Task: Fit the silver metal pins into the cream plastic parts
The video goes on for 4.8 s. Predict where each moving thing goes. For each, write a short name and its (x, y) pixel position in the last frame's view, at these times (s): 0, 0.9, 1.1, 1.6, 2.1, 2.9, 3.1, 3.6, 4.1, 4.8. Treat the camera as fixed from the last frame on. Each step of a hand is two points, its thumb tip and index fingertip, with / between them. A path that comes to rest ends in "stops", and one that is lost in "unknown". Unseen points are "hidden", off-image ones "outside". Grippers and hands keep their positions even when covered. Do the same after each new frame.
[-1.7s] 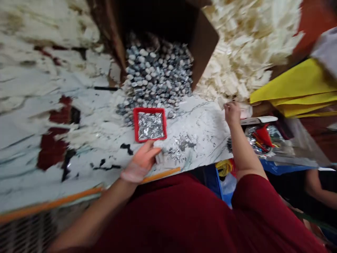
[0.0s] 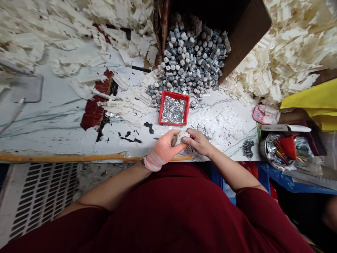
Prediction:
cream plastic housing: (179, 140) (177, 139) (145, 147) hidden hidden hidden hidden hidden hidden hidden
cream plastic cover: (184, 136) (182, 143) (149, 145) hidden hidden hidden hidden hidden hidden hidden
cream plastic housing: hidden hidden hidden (98, 95) (157, 140) (176, 148) (177, 152) (174, 151) (175, 150) (180, 148)
left hand: (185, 144)/(183, 135) (181, 141)/(180, 135) (148, 151)/(151, 141) (99, 82)/(97, 89) (156, 136)/(154, 130) (180, 142)/(176, 142) (180, 146)/(175, 145) (177, 146)/(174, 145) (179, 144)/(175, 142) (182, 142)/(177, 140)
right hand: (182, 140)/(187, 141) (170, 150)/(177, 140) (165, 153)/(166, 140) (209, 119)/(208, 119) (195, 122)/(192, 121) (183, 136)/(182, 137) (180, 142)/(180, 143) (200, 126)/(197, 124) (195, 126)/(193, 125) (184, 138)/(184, 139)

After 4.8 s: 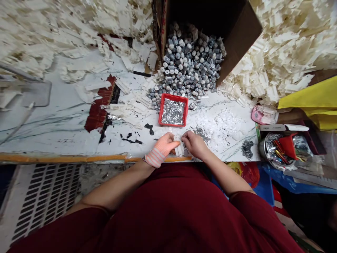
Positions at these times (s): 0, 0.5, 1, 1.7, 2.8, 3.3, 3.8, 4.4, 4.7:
cream plastic housing: (179, 148) (178, 151) (176, 152) (169, 148) (176, 149) (177, 149) stops
left hand: (181, 142)/(175, 140) (181, 146)/(176, 143) (179, 146)/(174, 144) (173, 142)/(170, 140) (178, 142)/(174, 141) (179, 142)/(175, 142) stops
right hand: (183, 138)/(183, 139) (184, 140)/(186, 143) (184, 142)/(184, 144) (184, 135)/(184, 136) (181, 138)/(182, 140) (180, 141)/(180, 142) (186, 126)/(186, 127) (182, 137)/(183, 138) (183, 134)/(184, 137)

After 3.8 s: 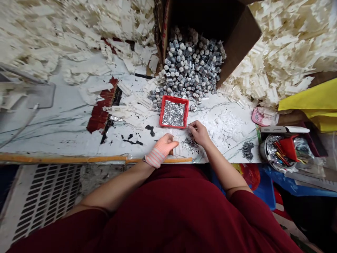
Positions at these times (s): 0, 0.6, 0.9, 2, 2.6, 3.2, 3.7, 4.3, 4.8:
left hand: (179, 143)/(175, 141) (181, 144)/(176, 142) (181, 143)/(176, 141) (180, 138)/(174, 136) (181, 141)/(179, 138) (183, 144)/(183, 139) (184, 142)/(184, 139) (180, 147)/(178, 144) (178, 143)/(176, 141)
right hand: (187, 127)/(187, 129) (183, 138)/(184, 140) (183, 135)/(184, 138) (185, 127)/(183, 122) (205, 127)/(204, 127) (219, 120)/(219, 121) (185, 134)/(187, 130) (193, 124)/(193, 121) (224, 88)/(227, 82)

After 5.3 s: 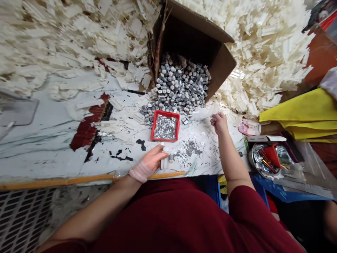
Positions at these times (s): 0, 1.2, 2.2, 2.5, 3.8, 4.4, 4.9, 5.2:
cream plastic housing: (165, 161) (167, 160) (162, 156) (125, 181) hidden hidden hidden hidden
cream plastic cover: (214, 119) (170, 155) (167, 159) (129, 177) hidden hidden hidden hidden
cream plastic housing: hidden hidden hidden hidden (157, 157) (162, 166) stops
left hand: (169, 153)/(169, 151) (171, 161)/(171, 153) (165, 157)/(165, 150) (136, 174)/(140, 171) (154, 160)/(152, 151) (165, 160)/(163, 158) (167, 162)/(164, 160) (168, 161)/(162, 161)
right hand: (211, 116)/(214, 116) (169, 155)/(176, 159) (157, 167)/(163, 156) (159, 168)/(159, 156) (181, 146)/(181, 146) (166, 155)/(166, 155) stops

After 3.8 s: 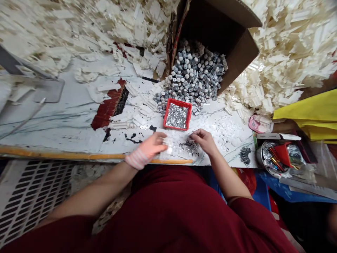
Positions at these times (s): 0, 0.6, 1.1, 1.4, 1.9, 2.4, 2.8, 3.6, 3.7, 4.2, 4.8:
cream plastic housing: (168, 144) (172, 153) (175, 155) (174, 154) (176, 155) (176, 153) stops
left hand: (166, 145)/(164, 138) (175, 148)/(173, 146) (178, 149)/(174, 148) (179, 148)/(173, 148) (179, 150)/(175, 149) (181, 147)/(177, 145) (181, 147)/(175, 145) (180, 146)/(173, 144) stops
right hand: (191, 136)/(190, 136) (177, 143)/(176, 143) (180, 143)/(179, 145) (179, 144)/(178, 145) (190, 138)/(190, 136) (193, 133)/(192, 132) (182, 144)/(182, 145) (199, 127)/(198, 127) (196, 124)/(195, 123) (190, 133)/(191, 134) (183, 141)/(183, 142)

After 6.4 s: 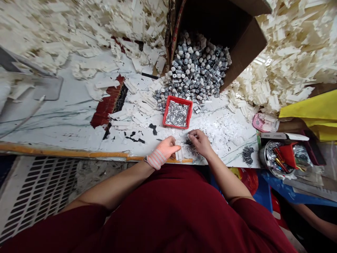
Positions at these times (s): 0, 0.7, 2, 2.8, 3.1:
cream plastic housing: (179, 153) (182, 152) (179, 144) stops
left hand: (181, 147)/(176, 145) (185, 147)/(179, 145) (182, 139)/(175, 137) (181, 142)/(181, 139) (182, 141)/(182, 142)
right hand: (188, 136)/(188, 138) (184, 141)/(184, 142) (193, 121)/(193, 120) (219, 121)/(218, 122) (199, 126)/(199, 123)

